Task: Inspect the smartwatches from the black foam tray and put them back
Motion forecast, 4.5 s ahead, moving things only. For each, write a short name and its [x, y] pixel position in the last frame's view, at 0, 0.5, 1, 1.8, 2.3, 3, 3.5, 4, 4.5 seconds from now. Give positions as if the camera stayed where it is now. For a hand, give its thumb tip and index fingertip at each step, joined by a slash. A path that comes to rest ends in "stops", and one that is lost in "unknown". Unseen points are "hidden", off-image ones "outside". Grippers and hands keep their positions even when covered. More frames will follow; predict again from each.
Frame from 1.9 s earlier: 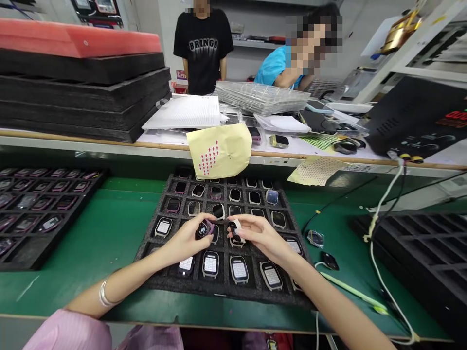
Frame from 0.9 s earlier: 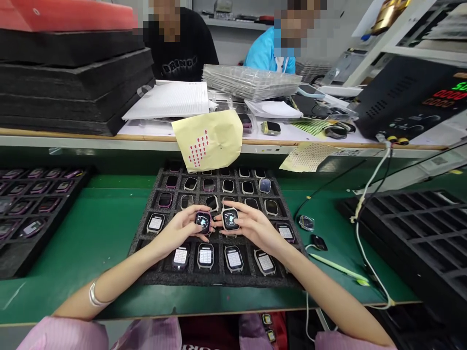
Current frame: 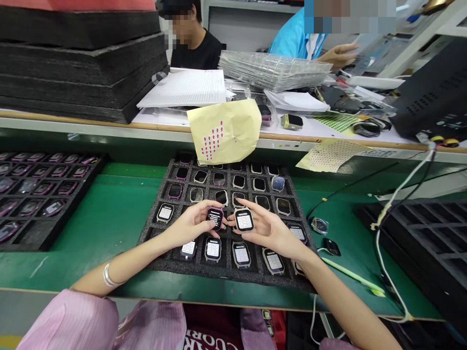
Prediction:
silver smartwatch: [244, 220] [266, 228] [268, 230] [272, 234] stops
silver smartwatch: [241, 229] [241, 229] [237, 222] [257, 201] [253, 207] [249, 211] stops
silver smartwatch: [219, 220] [219, 220] [219, 220] [221, 220] [223, 199] [217, 204] stops
left hand: [219, 222]/[225, 206] [221, 215]/[223, 208] [212, 228]/[215, 200] [231, 223]/[222, 219] [232, 196]/[229, 191] [222, 211]/[227, 195] [222, 210]/[228, 195] [222, 216]/[231, 200] [225, 214]/[231, 198]
right hand: [244, 234]/[236, 199] [267, 237]/[262, 215] [233, 221]/[236, 215] [253, 190]/[246, 190] [253, 212]/[245, 194] [254, 213]/[241, 195] [249, 214]/[241, 197] stops

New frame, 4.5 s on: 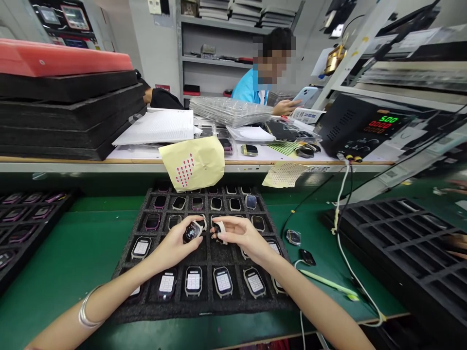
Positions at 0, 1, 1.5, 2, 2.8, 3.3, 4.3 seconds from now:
silver smartwatch: [218, 231] [214, 229] [214, 225] [214, 228] [213, 231] [219, 246] [219, 246]
silver smartwatch: [258, 224] [258, 224] [258, 224] [258, 224] [258, 224] [255, 223] [214, 220]
left hand: [200, 237]/[205, 220] [202, 235]/[201, 218] [195, 235]/[200, 215] [197, 237]/[201, 218] [202, 227]/[202, 222] [203, 236]/[203, 224] [196, 238]/[201, 217]
right hand: [219, 237]/[213, 220] [219, 229]/[210, 216] [220, 226]/[211, 211] [215, 229]/[211, 213] [216, 247]/[209, 215] [246, 221]/[245, 224] [217, 216]/[209, 209]

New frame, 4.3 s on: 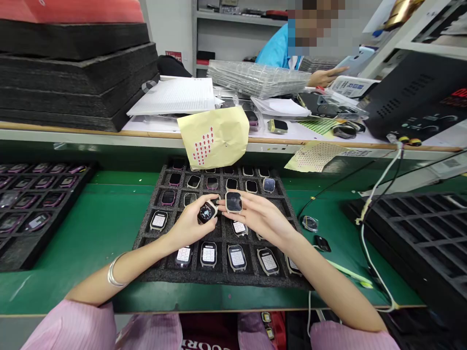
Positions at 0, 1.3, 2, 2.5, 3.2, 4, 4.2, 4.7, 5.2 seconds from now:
silver smartwatch: [233, 201] [236, 213] [233, 216] [235, 215] [235, 211] [236, 212] stops
left hand: [215, 217]/[219, 197] [212, 215]/[218, 204] [213, 215]/[217, 199] [211, 214]/[214, 202] [213, 208]/[214, 196] [214, 215]/[218, 200] [213, 216]/[218, 201] [218, 208]/[217, 202] [218, 212]/[217, 202]
right hand: [239, 198]/[230, 189] [239, 214]/[232, 201] [237, 216]/[227, 204] [239, 215]/[230, 203] [239, 204]/[229, 199] [236, 211]/[228, 197] [236, 210]/[228, 198] [238, 207]/[228, 199] [237, 212]/[229, 197]

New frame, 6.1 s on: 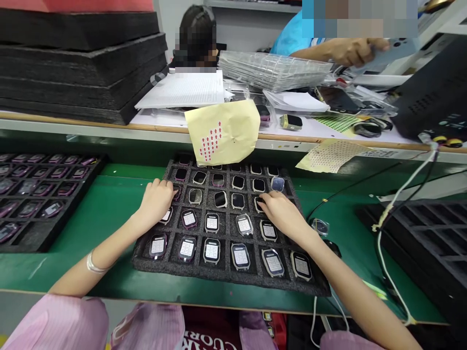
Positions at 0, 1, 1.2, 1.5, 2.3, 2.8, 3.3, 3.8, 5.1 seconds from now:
purple smartwatch: [173, 192] [195, 185] [197, 187] [198, 187] [198, 192] [199, 194] [197, 192] [204, 192] [206, 197]
silver smartwatch: [260, 204] [238, 188] [239, 192] [240, 192] [239, 197] [240, 198] [241, 197] [237, 199] [238, 203]
left hand: [175, 190]/[169, 191] [207, 190]/[210, 181] [208, 193]/[209, 180] [207, 195]/[209, 179] [204, 200]/[210, 187] [206, 200]/[211, 186] [204, 198]/[208, 185] [210, 199]/[212, 185] [214, 195]/[216, 192]
right hand: [260, 200]/[259, 200] [244, 189]/[236, 176] [243, 194]/[237, 179] [245, 193]/[236, 178] [242, 197]/[235, 184] [242, 198]/[234, 185] [243, 198]/[235, 184] [242, 193]/[231, 185] [243, 194]/[232, 186]

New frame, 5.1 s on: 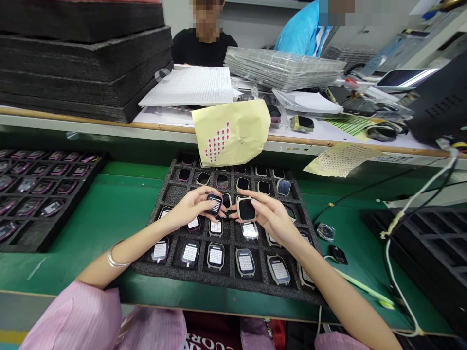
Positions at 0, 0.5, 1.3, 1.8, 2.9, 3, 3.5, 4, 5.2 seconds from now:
purple smartwatch: [213, 204] [210, 199] [204, 199] [201, 194] [202, 197] [204, 195] [214, 202] [214, 203] [208, 199]
left hand: [220, 200]/[222, 196] [220, 210]/[220, 188] [212, 206]/[218, 193] [211, 202]/[215, 187] [210, 202]/[215, 188] [215, 202]/[215, 184] [214, 206]/[222, 191] [214, 208]/[223, 192] [215, 208]/[217, 191]
right hand: [251, 200]/[239, 191] [250, 209]/[243, 194] [250, 213]/[244, 196] [247, 213]/[242, 197] [249, 209]/[245, 193] [251, 208]/[245, 191] [249, 205]/[240, 191] [244, 207]/[238, 193] [237, 204]/[238, 201]

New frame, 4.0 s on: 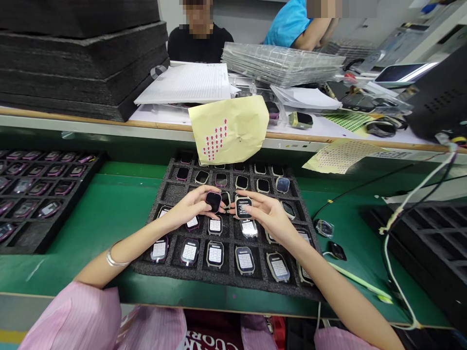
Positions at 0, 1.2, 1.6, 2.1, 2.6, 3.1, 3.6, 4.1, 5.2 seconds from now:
purple smartwatch: [213, 201] [207, 197] [205, 202] [206, 201] [207, 202] [205, 201] [203, 202] [203, 200] [210, 200]
right hand: [243, 205]/[237, 191] [236, 202]/[237, 199] [234, 199]/[239, 201] [237, 196]/[228, 186] [240, 209]/[232, 191] [240, 207]/[231, 192] [238, 208]/[231, 195] [238, 207]/[231, 193] [240, 204]/[231, 192]

